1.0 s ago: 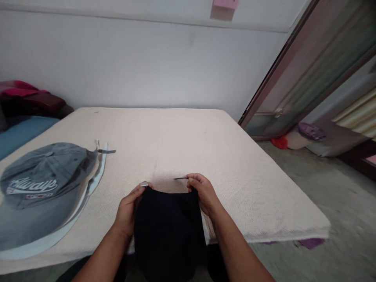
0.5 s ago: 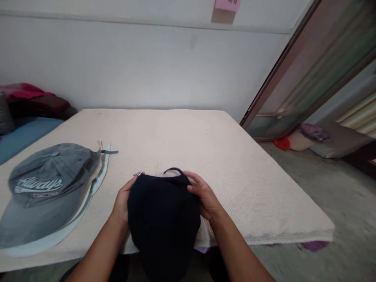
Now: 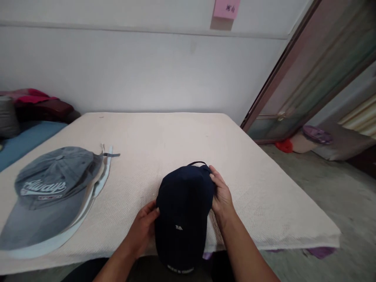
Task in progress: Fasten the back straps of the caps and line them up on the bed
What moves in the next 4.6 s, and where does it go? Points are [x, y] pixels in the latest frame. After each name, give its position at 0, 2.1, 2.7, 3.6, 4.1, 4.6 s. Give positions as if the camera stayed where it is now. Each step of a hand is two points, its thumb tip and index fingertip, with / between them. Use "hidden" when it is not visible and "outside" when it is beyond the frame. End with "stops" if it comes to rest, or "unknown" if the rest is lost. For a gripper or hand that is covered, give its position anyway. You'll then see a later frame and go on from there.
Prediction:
navy baseball cap: [183, 215] hidden [47, 192] stops
right hand: [209, 175]/[211, 167] [182, 190]/[181, 187] [189, 207]/[187, 202] [227, 163]/[206, 184] [252, 170]/[221, 190] [238, 172]/[213, 192]

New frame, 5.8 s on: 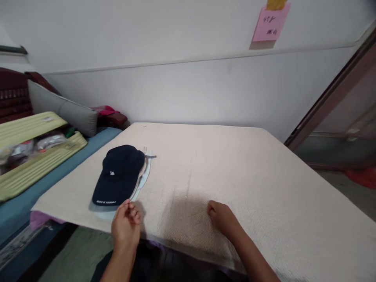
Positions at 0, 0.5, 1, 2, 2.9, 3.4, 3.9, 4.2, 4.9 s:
navy baseball cap: [119, 174] [119, 174] [121, 169] [227, 202] [214, 227] [216, 245] [216, 251] [213, 249] [212, 249]
left hand: [132, 204]/[129, 202] [101, 213]/[101, 209] [111, 192]/[102, 203] [225, 243]/[217, 248] [201, 195]/[201, 199] [215, 212]/[218, 210] [218, 208]/[222, 211] [211, 203]/[214, 204] [210, 203]/[213, 203]
right hand: [213, 210]/[211, 215] [212, 210]/[210, 215] [212, 210]/[210, 215] [260, 189]/[257, 188] [254, 211]/[238, 204] [248, 196]/[242, 199] [224, 210]/[223, 212] [217, 214]/[217, 217] [223, 201]/[218, 205]

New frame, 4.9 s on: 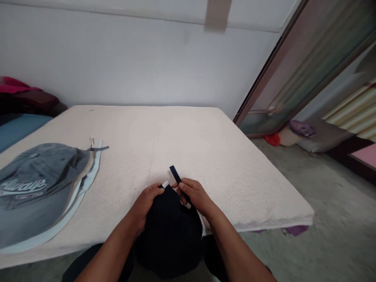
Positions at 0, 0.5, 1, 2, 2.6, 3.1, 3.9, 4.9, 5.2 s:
navy baseball cap: [170, 233] [171, 235] [172, 237] [179, 239] stops
left hand: [166, 189]/[169, 188] [170, 192]/[175, 190] [170, 194]/[176, 192] [180, 197]/[180, 194] [181, 200]/[181, 199] [181, 201]/[181, 199] [181, 202]/[179, 202] stops
right hand: [179, 183]/[175, 188] [187, 182]/[187, 192] [185, 194]/[185, 203] [193, 199]/[193, 206] [193, 199]/[192, 206] [191, 199]/[191, 206] [190, 201]/[191, 209] [189, 200]/[191, 204] [189, 202]/[188, 202]

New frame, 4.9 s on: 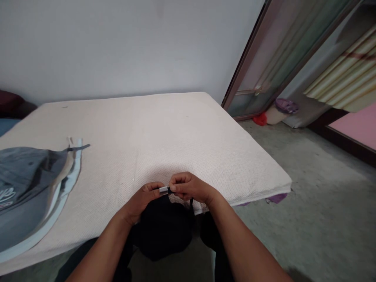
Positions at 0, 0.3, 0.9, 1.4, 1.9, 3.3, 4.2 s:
right hand: [171, 187]/[175, 190] [172, 189]/[172, 189] [171, 191]/[167, 186] [170, 188]/[168, 185] [169, 188]/[171, 187] stops

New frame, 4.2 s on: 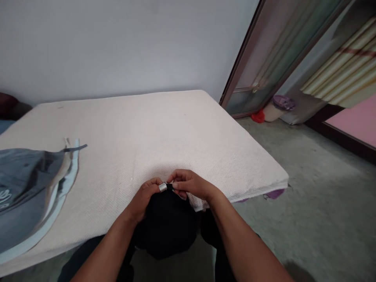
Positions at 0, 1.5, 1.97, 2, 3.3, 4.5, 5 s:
right hand: [172, 186]/[169, 184] [170, 183]/[174, 184] [166, 186]/[172, 186] [166, 186]/[172, 186] [169, 184]/[174, 185] [164, 186]/[164, 181] [162, 191]/[161, 186]

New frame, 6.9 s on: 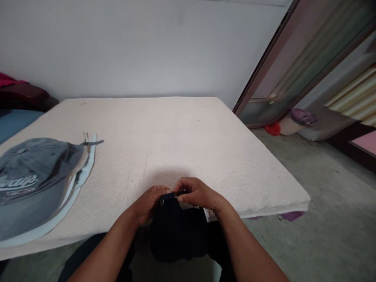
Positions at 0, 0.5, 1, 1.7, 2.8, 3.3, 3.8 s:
left hand: [172, 191]/[171, 199] [176, 197]/[176, 201] [174, 196]/[174, 199] [166, 189]/[168, 196] [169, 204]/[172, 199] stops

